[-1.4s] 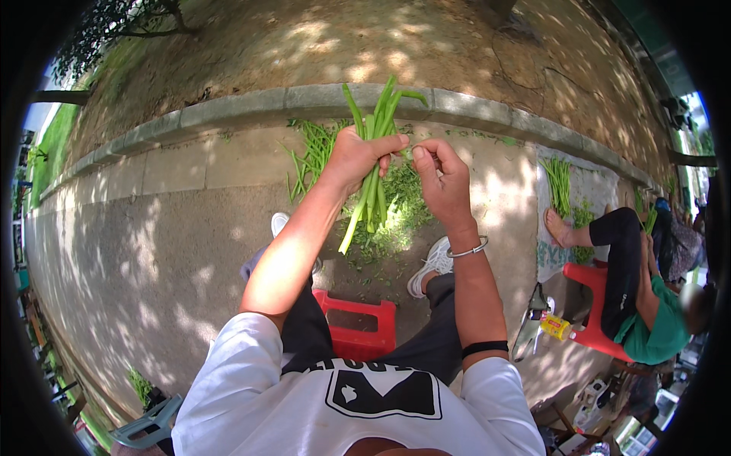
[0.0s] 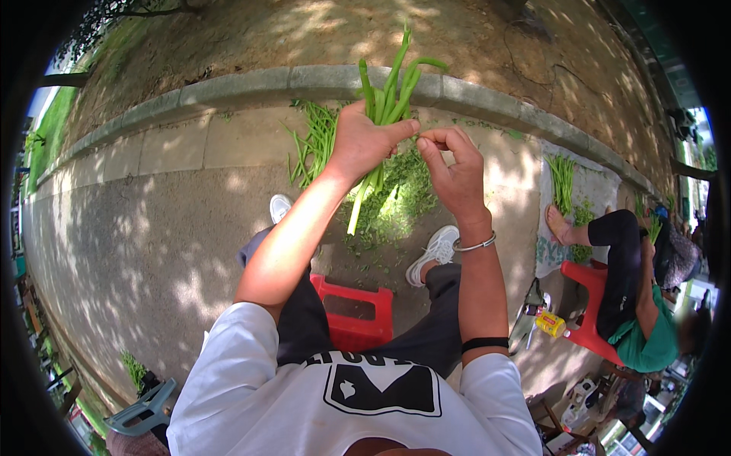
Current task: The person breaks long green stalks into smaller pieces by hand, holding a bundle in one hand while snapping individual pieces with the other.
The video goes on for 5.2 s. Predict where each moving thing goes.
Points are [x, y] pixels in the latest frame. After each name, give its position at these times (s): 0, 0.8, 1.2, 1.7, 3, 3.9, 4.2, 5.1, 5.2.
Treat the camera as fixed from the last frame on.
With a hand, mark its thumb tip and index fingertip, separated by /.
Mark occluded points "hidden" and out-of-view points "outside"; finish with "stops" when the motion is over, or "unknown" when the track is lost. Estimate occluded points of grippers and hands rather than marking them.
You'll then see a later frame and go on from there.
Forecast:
right hand: [424, 142]/[427, 139] [449, 134]/[450, 123] [426, 141]/[427, 135] [424, 144]/[428, 145] [416, 147]/[416, 143] [424, 151]/[425, 146] [426, 145]/[432, 140] [421, 149]/[421, 145] [421, 150]/[421, 146]

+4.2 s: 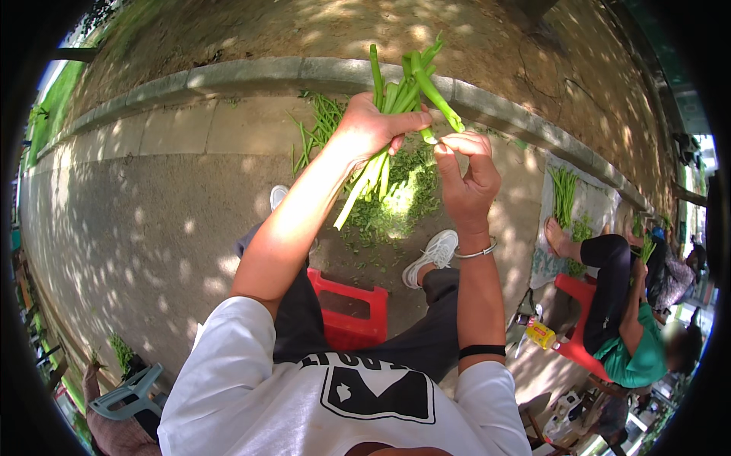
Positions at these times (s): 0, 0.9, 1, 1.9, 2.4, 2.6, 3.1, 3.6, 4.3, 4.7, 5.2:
bundle of long green stalks: [387, 125] [392, 130] [390, 132] [382, 127] [390, 132] [390, 130] [396, 134] [386, 129] [390, 148] [389, 141] [388, 131]
left hand: [427, 120]/[423, 111] [438, 122]/[427, 121] [437, 122]/[426, 122] [421, 111]/[417, 112] [431, 119]/[423, 118] [432, 120]/[422, 119] [426, 112]/[428, 111] [414, 102]/[416, 103] [410, 99]/[412, 116] [416, 99]/[412, 110] [429, 124]/[416, 123]
right hand: [442, 148]/[448, 145] [436, 152]/[436, 148] [436, 154]/[435, 149] [453, 155]/[457, 149] [436, 151]/[434, 146] [441, 147]/[439, 144] [450, 139]/[449, 136] [482, 140]/[479, 133] [489, 132]/[477, 126] [466, 138]/[466, 133] [434, 151]/[439, 150]

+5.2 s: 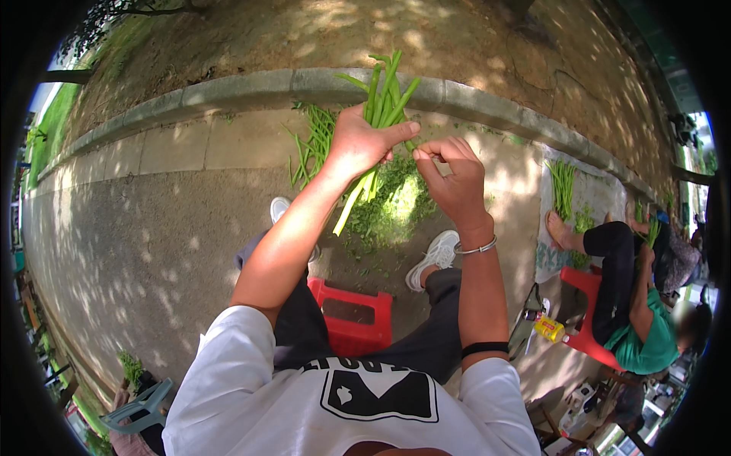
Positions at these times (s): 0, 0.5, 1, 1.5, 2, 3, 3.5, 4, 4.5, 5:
left hand: [415, 127]/[403, 127] [417, 126]/[410, 126] [408, 118]/[403, 118] [415, 123]/[412, 118] [405, 115]/[405, 110] [414, 123]/[412, 111] [408, 122]/[407, 115] [408, 123]/[406, 115] [407, 123]/[405, 119] [413, 132]/[406, 131]
right hand: [422, 154]/[427, 152] [426, 153]/[428, 153] [430, 149]/[432, 142] [429, 146]/[425, 145] [449, 142]/[450, 133] [431, 141]/[427, 140] [447, 143]/[450, 138] [435, 143]/[436, 135] [431, 144]/[432, 136] [425, 147]/[428, 145]

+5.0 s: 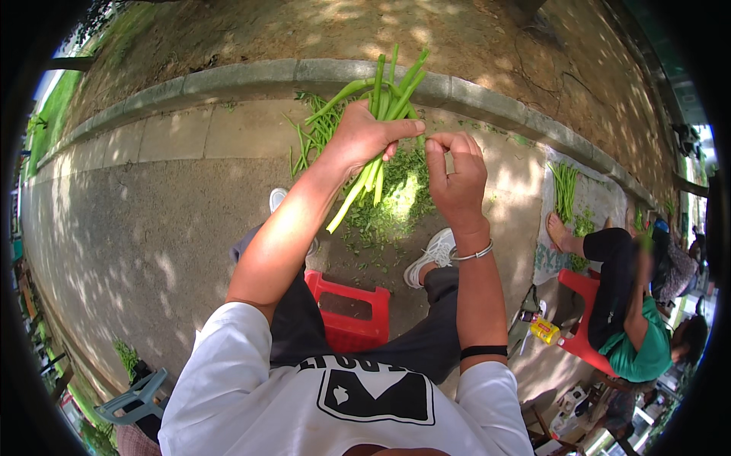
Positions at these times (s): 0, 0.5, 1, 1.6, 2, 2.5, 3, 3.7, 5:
bundle of long green stalks: [380, 135] [381, 137] [377, 133] [380, 138] [381, 137] [372, 131] [380, 139] [383, 138] [365, 141]
left hand: [420, 128]/[413, 126] [418, 122]/[417, 114] [413, 119]/[413, 109] [421, 127]/[413, 128] [420, 127]/[417, 121] [409, 120]/[409, 111] [417, 136]/[416, 124] [419, 131]/[422, 119] [403, 102]/[403, 112]

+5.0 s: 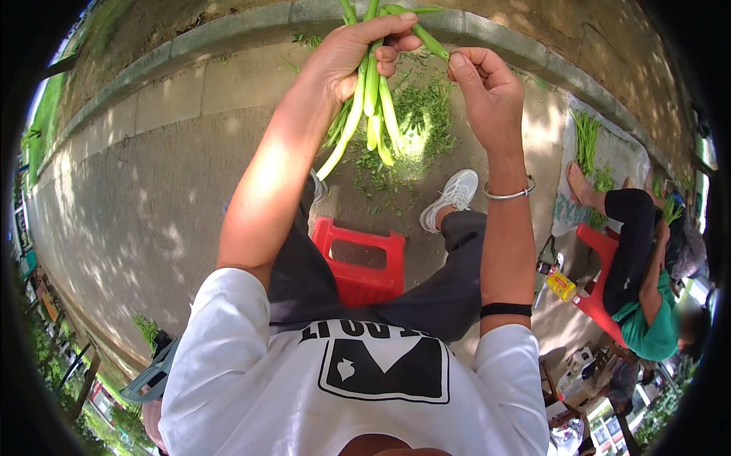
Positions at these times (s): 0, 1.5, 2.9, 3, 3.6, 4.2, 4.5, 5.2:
bundle of long green stalks: [369, 68] [388, 65] [387, 61] [386, 61] [391, 61] [379, 55] [379, 58] [380, 64]
left hand: [413, 22]/[414, 34] [443, 47]/[436, 46] [431, 57]/[426, 52] [433, 56]/[427, 50] [433, 46]/[439, 40] [419, 35]/[421, 24] [421, 42]/[424, 29] [434, 46]/[418, 57]
right hand: [454, 59]/[450, 58] [462, 60]/[456, 56] [449, 71]/[447, 75] [449, 71]/[446, 76] [464, 65]/[453, 59] [466, 80]/[468, 76] [462, 69]/[455, 62] [443, 76]/[448, 76]

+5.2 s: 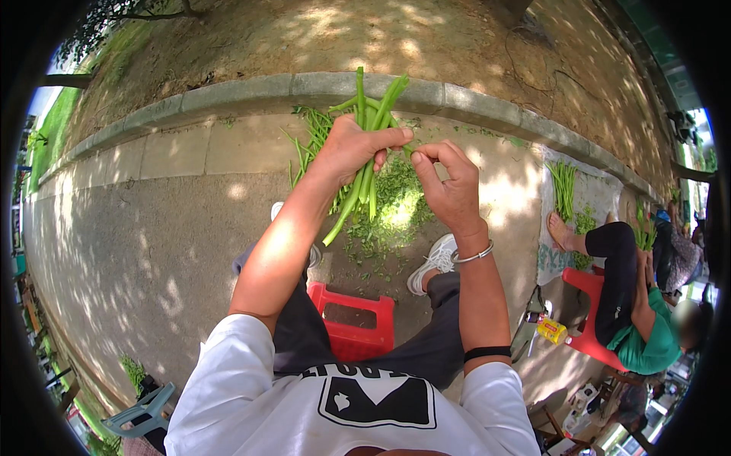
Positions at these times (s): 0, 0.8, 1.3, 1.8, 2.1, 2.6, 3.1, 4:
left hand: [410, 131]/[398, 141] [411, 142]/[402, 143] [406, 128]/[392, 132] [404, 124]/[393, 132] [409, 133]/[399, 137] [400, 127]/[396, 129] [403, 134]/[402, 129] [395, 129]/[400, 121]
right hand: [418, 157]/[422, 156] [423, 158]/[420, 160] [428, 156]/[431, 155] [425, 155]/[428, 145] [421, 156]/[423, 152] [451, 149]/[449, 145] [423, 156]/[425, 146] [450, 157]/[452, 149]

